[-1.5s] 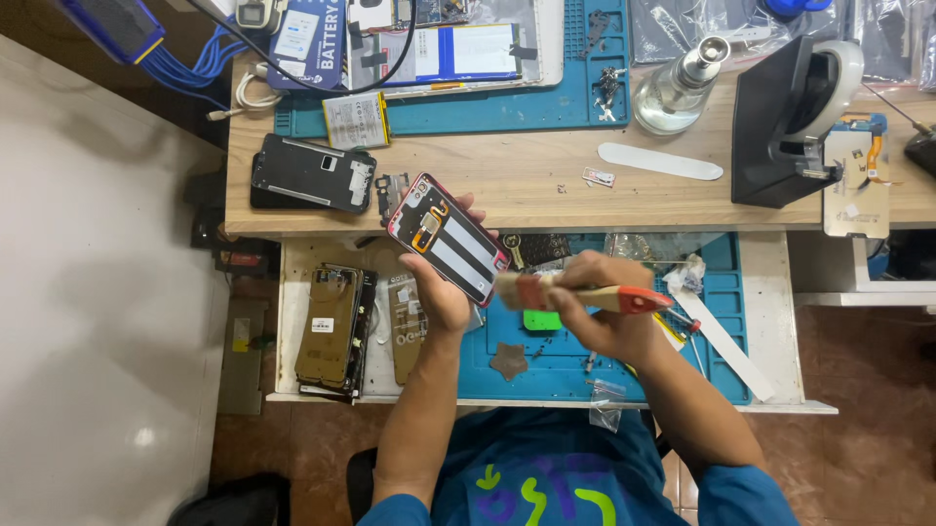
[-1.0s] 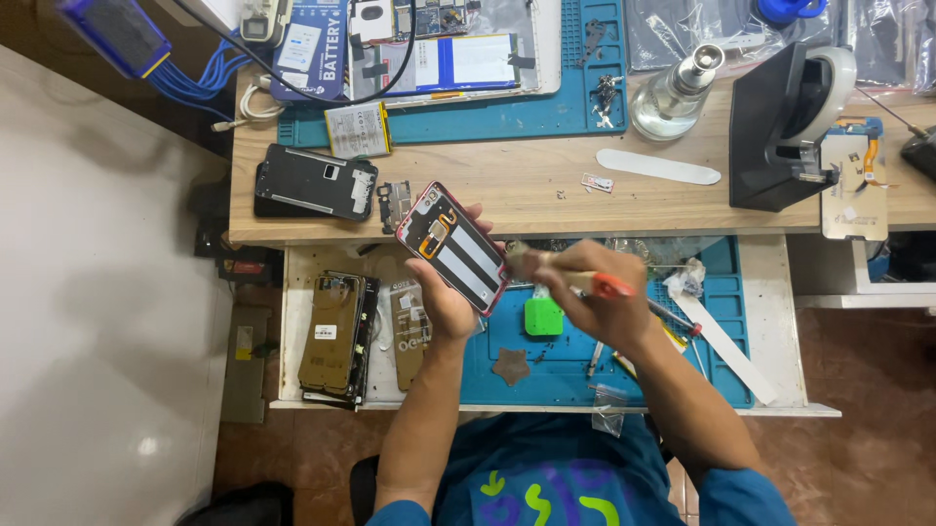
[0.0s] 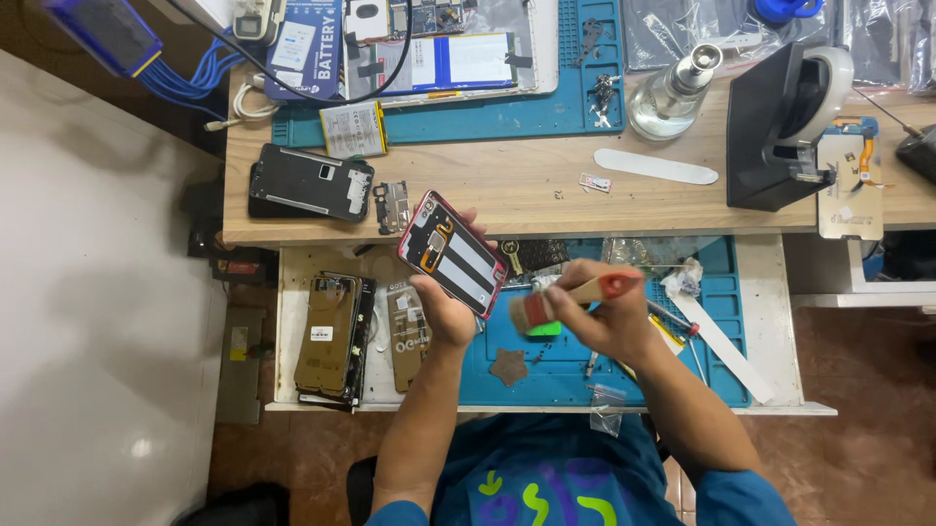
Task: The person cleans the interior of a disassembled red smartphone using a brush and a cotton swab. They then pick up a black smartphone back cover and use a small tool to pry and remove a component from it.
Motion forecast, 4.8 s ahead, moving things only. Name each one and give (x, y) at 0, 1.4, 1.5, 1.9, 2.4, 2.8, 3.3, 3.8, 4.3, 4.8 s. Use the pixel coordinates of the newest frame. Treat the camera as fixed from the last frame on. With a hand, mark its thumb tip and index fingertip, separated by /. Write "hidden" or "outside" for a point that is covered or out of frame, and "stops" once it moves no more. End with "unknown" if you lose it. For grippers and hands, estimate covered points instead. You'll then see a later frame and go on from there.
red smartphone back housing: (452, 254) (418, 291) (423, 297) (509, 328) (555, 352) (567, 350) (570, 339) (553, 315) (522, 285) (486, 269)
paintbrush with red-tipped handle: (575, 297) (535, 323) (534, 324) (559, 348) stops
left hand: (413, 291)/(446, 224) (382, 351)/(375, 259) (396, 363)/(366, 271) (554, 403)/(455, 335) (516, 295)/(535, 260) (512, 288)/(533, 275) (512, 280)/(527, 277) (539, 274)/(560, 261) (475, 253)/(518, 234) (413, 254)/(466, 224)
right hand: (545, 298)/(550, 305) (516, 334)/(551, 325) (512, 333)/(534, 314) (564, 279)/(546, 263) (579, 277)/(565, 266) (561, 271)/(551, 266) (556, 276)/(550, 276) (572, 260)/(569, 251) (697, 261)/(692, 262) (741, 260)/(735, 274)

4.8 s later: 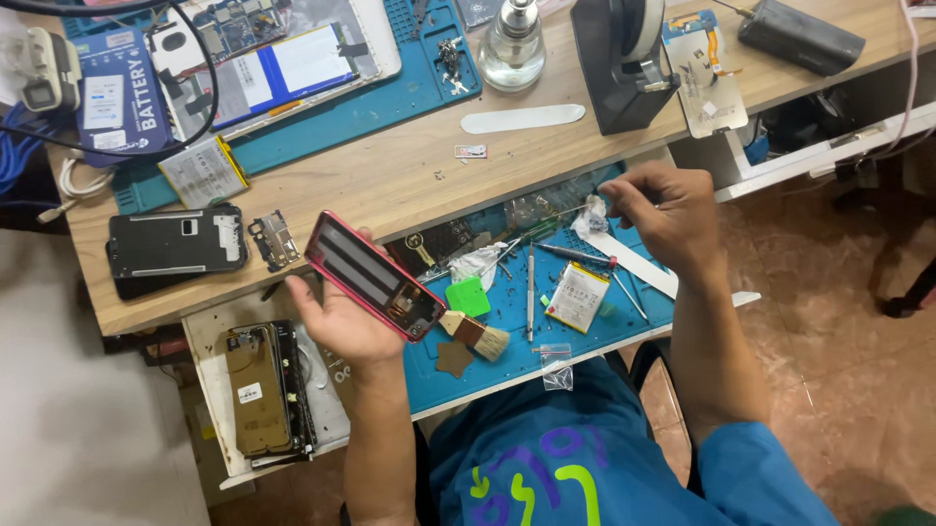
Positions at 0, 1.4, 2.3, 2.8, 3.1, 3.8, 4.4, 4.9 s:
red smartphone back housing: (376, 276) (391, 274) (407, 269) (411, 271) (420, 277) stops
white cotton swab: hidden (587, 244) (488, 200) (485, 212) (482, 222) outside outside outside
left hand: (293, 286)/(337, 239) (308, 289)/(356, 234) (328, 276)/(362, 215) (338, 274)/(371, 217) (356, 270)/(368, 219) (345, 275)/(370, 219) (350, 272)/(376, 219) (353, 273)/(379, 221)
right hand: (609, 190)/(609, 205) (590, 255)/(584, 245) (493, 206)/(494, 185) (487, 228)/(479, 219) (489, 221)/(484, 214) outside (536, 3)/(545, 6) (539, 5)/(553, 12)

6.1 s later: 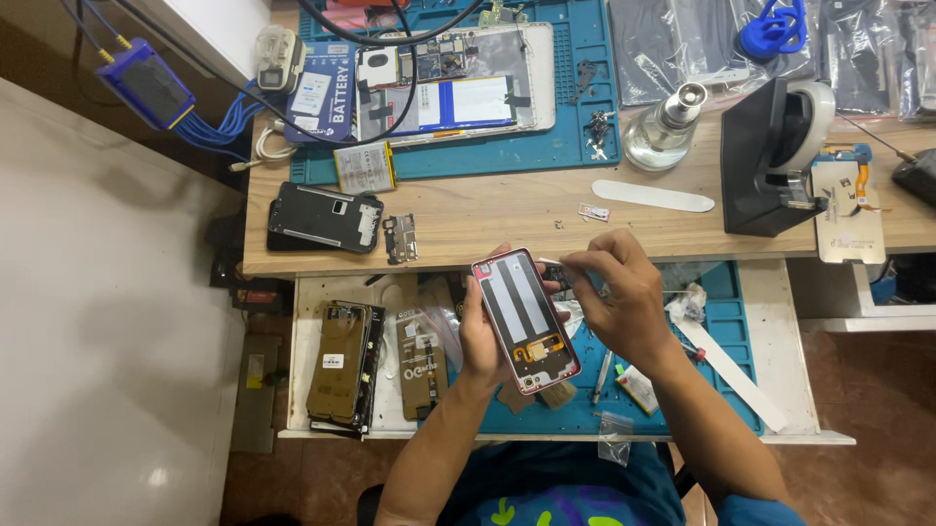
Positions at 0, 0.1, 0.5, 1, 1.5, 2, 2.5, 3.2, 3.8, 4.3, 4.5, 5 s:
red smartphone back housing: (525, 320) (526, 324) (539, 338) (545, 334) (545, 332) (550, 331) (551, 332) (555, 332) (558, 326) (556, 321) stops
white cotton swab: (565, 264) (558, 273) (534, 287) (532, 290) (533, 290) (537, 290) (538, 290) (540, 289) (544, 289) stops
left hand: (477, 286)/(513, 254) (475, 287)/(515, 257) (500, 296)/(522, 267) (501, 298)/(529, 266) (507, 302)/(521, 264) (516, 304)/(530, 261) (517, 304)/(531, 261) (521, 308)/(537, 264) (533, 316)/(540, 267) stops
right hand: (571, 271)/(568, 268) (564, 281)/(559, 277) (543, 294)/(538, 294) (539, 296)/(531, 296) (537, 291)/(541, 292) (538, 293)/(541, 295) (538, 293)/(544, 296) (549, 293)/(538, 291) (547, 297)/(547, 297) (544, 307)/(540, 304) (547, 306)/(543, 303) (553, 309)/(547, 309)

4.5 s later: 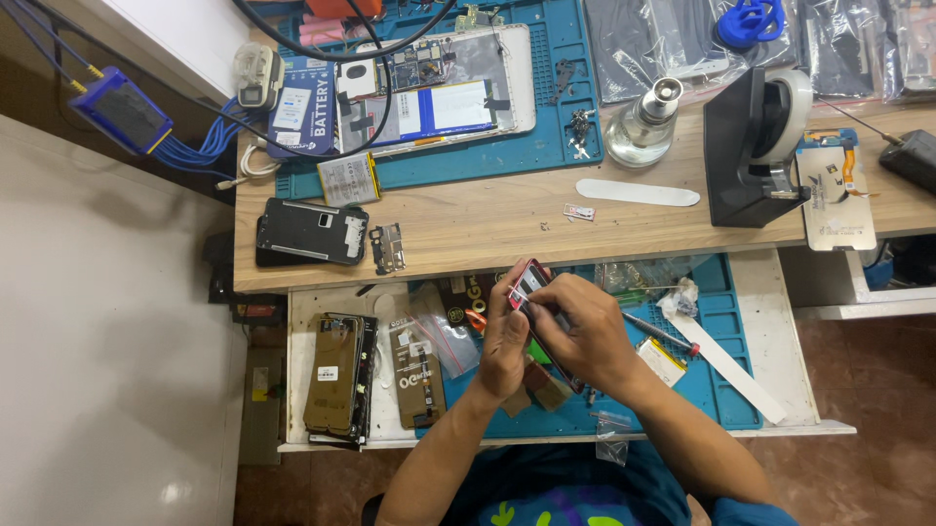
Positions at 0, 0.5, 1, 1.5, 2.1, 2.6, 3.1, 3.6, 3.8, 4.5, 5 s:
red smartphone back housing: (543, 326) (543, 323) (547, 325) (551, 324) (533, 321) (522, 333) (541, 343) stops
white cotton swab: (528, 301) (530, 301) (531, 301) (535, 300) (546, 300) (566, 284) (539, 286) (529, 290) stops
left hand: (520, 327)/(523, 274) (517, 324)/(520, 271) (521, 326)/(522, 271) (526, 326)/(524, 271) (485, 305)/(504, 262) (472, 300)/(532, 280) (509, 313)/(535, 281) (506, 316)/(529, 284) (508, 316)/(535, 285) stops
right hand: (533, 311)/(528, 309) (539, 315)/(532, 315) (537, 315)/(535, 312) (539, 311)/(539, 309) (543, 310)/(545, 307) (571, 291)/(564, 290) (547, 296)/(539, 293) stops

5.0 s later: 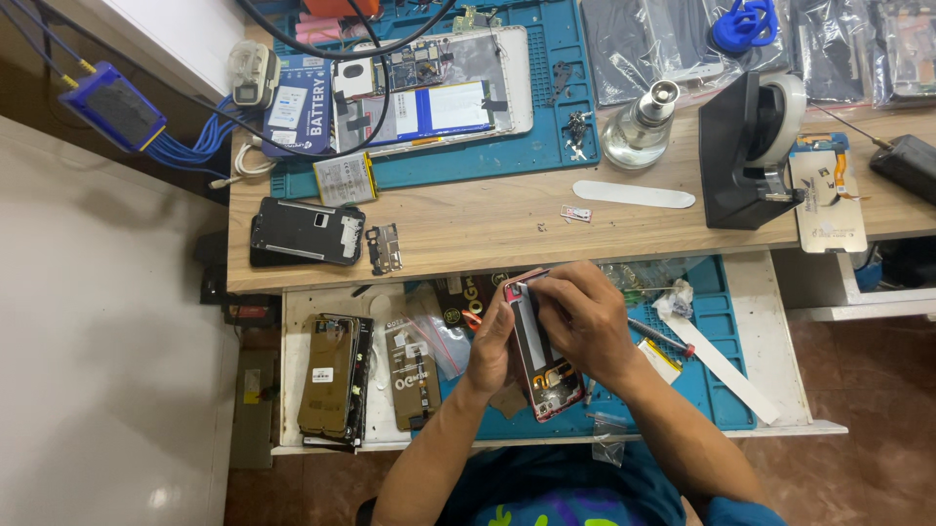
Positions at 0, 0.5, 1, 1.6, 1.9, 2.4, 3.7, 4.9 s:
red smartphone back housing: (543, 343) (543, 343) (543, 344) (528, 345) (525, 343) (523, 340) (525, 321) (534, 317)
white cotton swab: (529, 288) (531, 289) (534, 290) (564, 274) (562, 274) (559, 278) (598, 298) (589, 307)
left hand: (507, 313)/(539, 284) (506, 313)/(535, 288) (505, 318)/(534, 291) (490, 305)/(542, 297) (482, 293)/(539, 290) (480, 292)/(539, 290) (560, 372)/(522, 294) (569, 361)/(532, 293)
right hand: (542, 296)/(531, 294) (542, 298)/(531, 296) (546, 297)/(536, 297) (572, 284)/(560, 273) (571, 284)/(562, 275) (560, 291)/(556, 275) (584, 310)/(579, 300) (571, 316)/(570, 306)

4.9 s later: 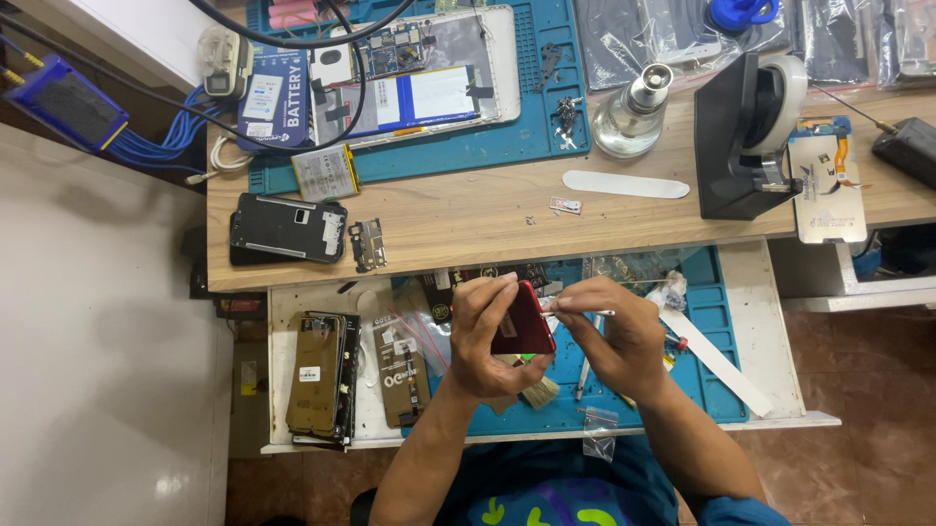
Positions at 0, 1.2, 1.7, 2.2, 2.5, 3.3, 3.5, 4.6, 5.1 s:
red smartphone back housing: (521, 319) (524, 317) (525, 318) (511, 331) (524, 344) (530, 340) (526, 339) (539, 344) (544, 350)
white cotton swab: (578, 310) (572, 313) (574, 311) (601, 301) (561, 300) (562, 279) (568, 272) (547, 273) (546, 279)
left hand: (557, 364)/(518, 294) (558, 361)/(522, 292) (559, 362)/(523, 293) (471, 328)/(488, 263) (471, 305)/(516, 269) (478, 297)/(515, 271) (476, 301)/(509, 274) (490, 305)/(517, 276) (498, 311)/(524, 282)
right hand: (559, 319)/(557, 308) (559, 318)/(553, 317) (563, 317)/(554, 313) (578, 306)/(594, 303) (544, 311)/(557, 308) (564, 285)/(553, 266) (577, 278)/(566, 246) (546, 287)/(540, 284) (544, 287)/(540, 287)

